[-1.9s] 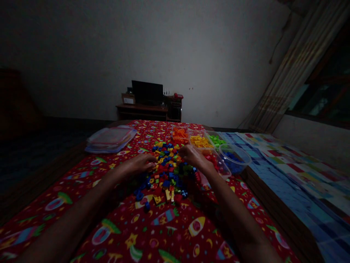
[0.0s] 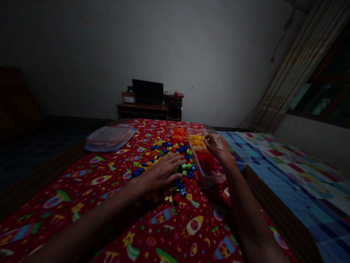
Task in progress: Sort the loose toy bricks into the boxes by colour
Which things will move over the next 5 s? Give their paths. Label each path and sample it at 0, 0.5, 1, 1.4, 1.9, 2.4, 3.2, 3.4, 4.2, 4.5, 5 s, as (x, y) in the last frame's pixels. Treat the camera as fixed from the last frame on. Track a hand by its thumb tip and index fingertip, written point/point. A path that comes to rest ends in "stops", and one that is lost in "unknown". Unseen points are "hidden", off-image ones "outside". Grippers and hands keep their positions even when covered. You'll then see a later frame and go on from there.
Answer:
small red brick: hidden hidden hidden hidden hidden hidden (174, 153) (202, 148) hidden hidden hidden
small red brick: hidden hidden hidden hidden hidden hidden hidden hidden (173, 154) (175, 150) (203, 144)
left hand: (179, 176)/(185, 164) (179, 174)/(180, 175) unknown
right hand: (205, 140)/(205, 141) (196, 143)/(196, 145) (194, 146)/(193, 149) (194, 146)/(193, 150) (193, 144)/(192, 148) (200, 141)/(198, 143) (187, 152)/(185, 151) (201, 147)/(203, 148) (187, 153)/(188, 155) (182, 150)/(181, 147) (204, 144)/(205, 144)

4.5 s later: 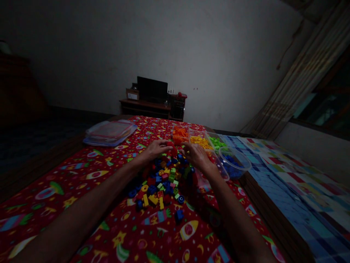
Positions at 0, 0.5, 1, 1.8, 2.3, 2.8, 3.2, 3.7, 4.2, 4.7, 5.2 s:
small red brick: (174, 150) (203, 146) hidden hidden hidden hidden hidden hidden hidden hidden hidden
small red brick: hidden hidden hidden (185, 152) (207, 148) hidden hidden hidden hidden hidden hidden
small red brick: hidden hidden hidden hidden hidden hidden (181, 149) (203, 150) hidden hidden hidden
left hand: (174, 148)/(173, 148) (191, 169)/(194, 168) (193, 182)/(194, 176) (185, 158)/(184, 151) (186, 185)/(187, 180) (188, 177)/(186, 180) (180, 148)/(178, 153) (163, 141)/(164, 142) (172, 150)/(172, 149) (171, 153)/(175, 152) (174, 152)/(174, 147)
right hand: (182, 151)/(180, 147) (204, 147)/(205, 147) (199, 144)/(198, 145) (186, 146)/(188, 152) (207, 146)/(207, 148) (206, 140)/(204, 142) (184, 152)/(182, 153) (204, 149)/(203, 149) (202, 145)/(200, 146) (199, 146)/(198, 146) (186, 151)/(182, 150)

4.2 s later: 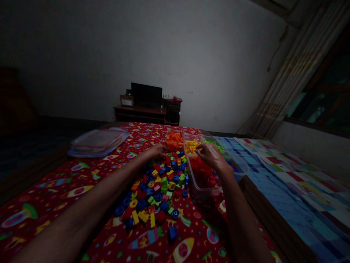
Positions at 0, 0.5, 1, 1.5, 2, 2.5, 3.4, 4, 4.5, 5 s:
small red brick: hidden hidden hidden hidden (172, 157) (199, 152) hidden hidden hidden hidden
left hand: (167, 157)/(167, 155) (165, 161)/(170, 159) (166, 160)/(167, 154) (167, 154)/(165, 154) (173, 152)/(173, 153) (157, 170)/(160, 170) (152, 151)/(153, 150) (186, 156)/(188, 155) (167, 154)/(169, 158) (169, 152)/(168, 150)
right hand: (197, 151)/(195, 151) (194, 152)/(193, 151) (179, 159)/(176, 157) (196, 155)/(197, 154) (171, 157)/(173, 158) (197, 151)/(198, 150) (197, 155)/(197, 153) (197, 147)/(195, 147) (194, 148)/(192, 149) (192, 149)/(191, 151)

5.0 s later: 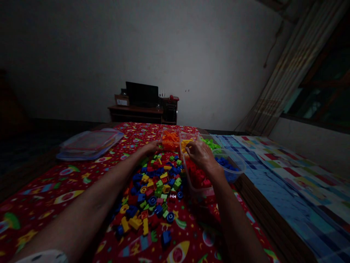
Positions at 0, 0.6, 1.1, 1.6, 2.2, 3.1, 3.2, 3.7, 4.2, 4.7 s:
left hand: (164, 152)/(164, 150) (168, 164)/(168, 166) (132, 164)/(135, 163) (128, 182)/(130, 182) (135, 163)/(136, 163) (142, 158)/(143, 158) (140, 161)/(141, 160) (154, 181)/(161, 181) (142, 173)/(148, 172) (140, 173)/(146, 170)
right hand: (187, 148)/(186, 150) (186, 151)/(184, 154) (170, 165)/(166, 168) (166, 164)/(164, 163) (193, 153)/(194, 154) (185, 154)/(189, 161) (193, 155)/(198, 161) (167, 179)/(165, 181) (152, 179)/(154, 172) (155, 175)/(156, 175)

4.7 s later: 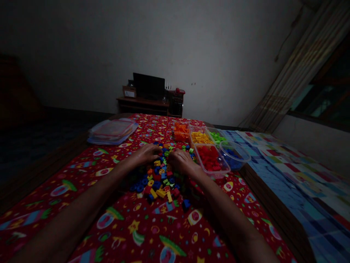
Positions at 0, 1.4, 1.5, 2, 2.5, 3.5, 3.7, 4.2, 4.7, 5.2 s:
left hand: (159, 157)/(163, 155) (161, 151)/(162, 141) (155, 149)/(156, 145) (146, 167)/(148, 163) (146, 156)/(151, 152) (152, 145)/(155, 143) (152, 145)/(156, 144) (147, 141)/(151, 139) (155, 146)/(159, 144) (158, 151)/(161, 148)
right hand: (172, 159)/(171, 159) (200, 145)/(198, 144) (203, 144)/(202, 141) (187, 146)/(185, 149) (180, 152)/(177, 152) (183, 134)/(183, 135) (198, 129)/(199, 130) (160, 147)/(153, 146) (171, 147)/(166, 148) (182, 146)/(180, 148)

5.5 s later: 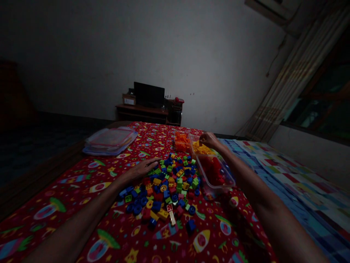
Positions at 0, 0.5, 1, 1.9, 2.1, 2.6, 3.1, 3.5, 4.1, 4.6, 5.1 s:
small blue brick: hidden hidden hidden hidden hidden hidden (169, 161) (166, 161) (230, 149) hidden hidden
left hand: (160, 164)/(163, 160) (160, 163)/(162, 160) (159, 162)/(162, 159) (156, 160)/(160, 158) (156, 161)/(160, 158) (147, 171)/(153, 165) (155, 165)/(158, 165) (165, 161)/(165, 152) (163, 158)/(161, 157) (161, 181)/(163, 176) unknown
right hand: (201, 142)/(199, 143) (206, 135)/(208, 138) unknown

